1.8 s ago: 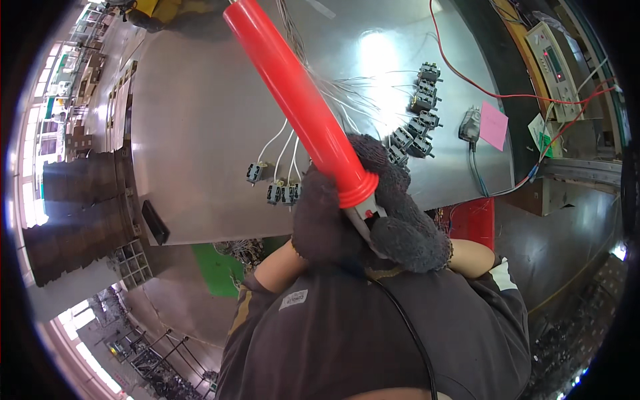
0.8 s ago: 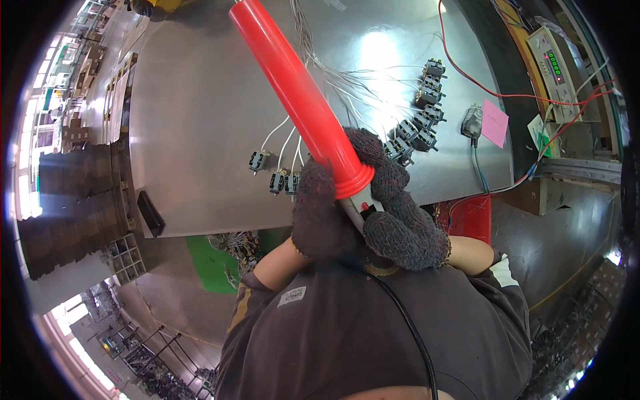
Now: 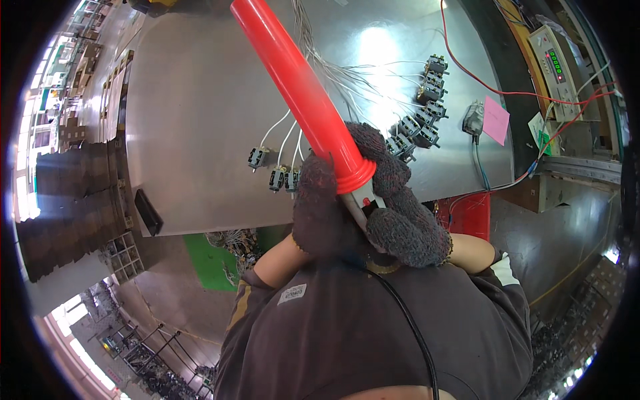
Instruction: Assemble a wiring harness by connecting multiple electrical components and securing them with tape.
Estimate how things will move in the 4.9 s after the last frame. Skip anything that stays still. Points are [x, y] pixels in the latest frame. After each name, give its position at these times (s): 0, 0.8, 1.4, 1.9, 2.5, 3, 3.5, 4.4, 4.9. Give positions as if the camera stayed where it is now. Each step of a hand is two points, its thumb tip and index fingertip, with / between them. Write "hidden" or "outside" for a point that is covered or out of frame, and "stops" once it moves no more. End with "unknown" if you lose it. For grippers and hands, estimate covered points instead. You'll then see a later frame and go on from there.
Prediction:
red and grey high-voltage test probe: [322, 125] [399, 89] [479, 72] [478, 75] [472, 75] [430, 81] [430, 75] [420, 77] [424, 76]
left hand: [309, 167]/[366, 134] [297, 161]/[279, 121] [231, 223]/[233, 212] [227, 219]/[225, 213] [229, 217]/[223, 216] [232, 219]/[224, 218] [232, 219]/[226, 216] [232, 217]/[231, 212] [232, 217]/[231, 212]

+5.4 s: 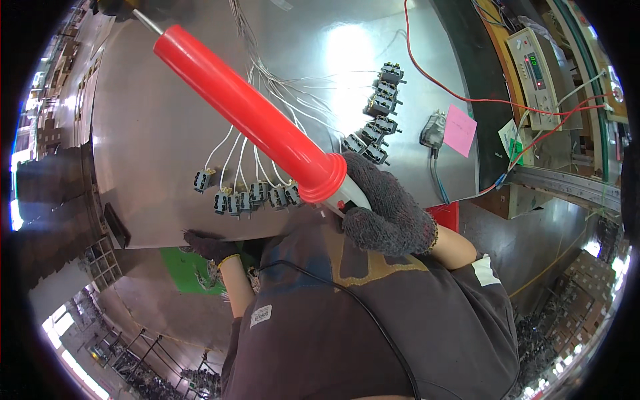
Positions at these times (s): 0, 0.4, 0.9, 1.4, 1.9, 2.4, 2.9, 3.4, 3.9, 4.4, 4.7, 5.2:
red and grey high-voltage test probe: [283, 143] [287, 133] [309, 116] [294, 135] [288, 156] [304, 144] [466, 99] [462, 59] [470, 51] stops
bundle of white wires with switches: [275, 88] [275, 88] [275, 88] [275, 88] [275, 88] [275, 88] [275, 88] [275, 88] [275, 88] [253, 93] [251, 94] [242, 94]
right hand: [335, 222]/[318, 167] [335, 210]/[323, 150] [338, 194]/[324, 153] [326, 194]/[337, 146] [326, 204]/[328, 165] [352, 189]/[336, 186] [464, 146]/[454, 137] [460, 78]/[474, 74] outside outside outside/[238, 1] outside

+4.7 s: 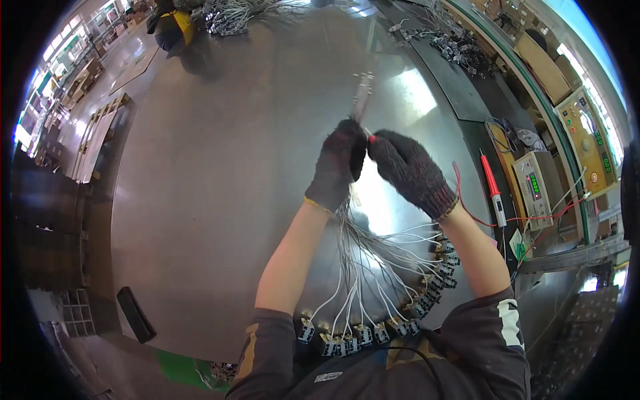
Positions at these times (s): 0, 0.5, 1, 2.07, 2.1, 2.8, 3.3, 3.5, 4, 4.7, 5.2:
red and black alligator clip test lead: [375, 141] [423, 86] [380, 86] [406, 101] [410, 98] [401, 102] [384, 113] [384, 121] [385, 108] [381, 117] [386, 124]
left hand: [348, 124]/[361, 140] [344, 121]/[361, 148] [351, 124]/[366, 146] [354, 130]/[367, 141] [353, 131]/[367, 141] [351, 123]/[365, 135] [347, 124]/[363, 137] [346, 116]/[363, 128] [357, 120]/[369, 125] [344, 113]/[362, 126] [342, 117]/[354, 132]
right hand: [375, 145]/[375, 146] [401, 78]/[393, 56] [364, 88]/[364, 70] [381, 99]/[381, 85] [381, 96]/[381, 82] [389, 93]/[373, 64] [381, 100]/[361, 66] [376, 114]/[360, 74] [387, 107]/[358, 67] [376, 113]/[354, 65] [387, 127]/[379, 95]

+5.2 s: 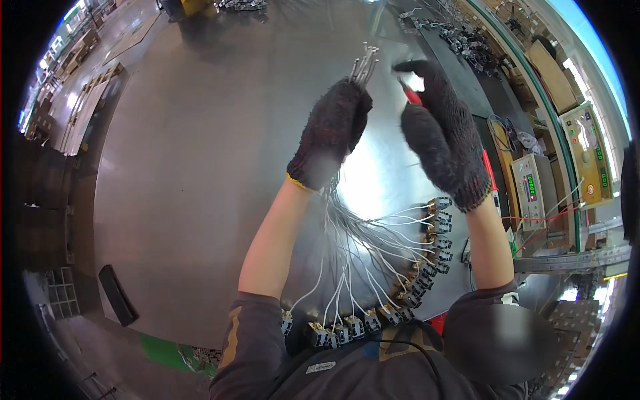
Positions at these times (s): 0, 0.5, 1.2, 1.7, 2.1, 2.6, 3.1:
bundle of white wires with switches: [345, 220] [336, 226] [334, 230] [334, 229] [340, 230] [338, 228] [337, 236]
red and black alligator clip test lead: [414, 98] [372, 108] [359, 109] [353, 103] [365, 121] [355, 121] hidden
left hand: [354, 90]/[364, 107] [330, 98]/[344, 117] [334, 97]/[351, 105] [339, 97]/[357, 106] [296, 96]/[340, 103] [327, 123]/[304, 117] [271, 99]/[290, 122]
right hand: [407, 103]/[398, 71] [373, 120]/[375, 104] [361, 119]/[368, 116] [349, 116]/[365, 122] [413, 132]/[424, 98] [492, 242]/[492, 232] [355, 191]/[374, 143]

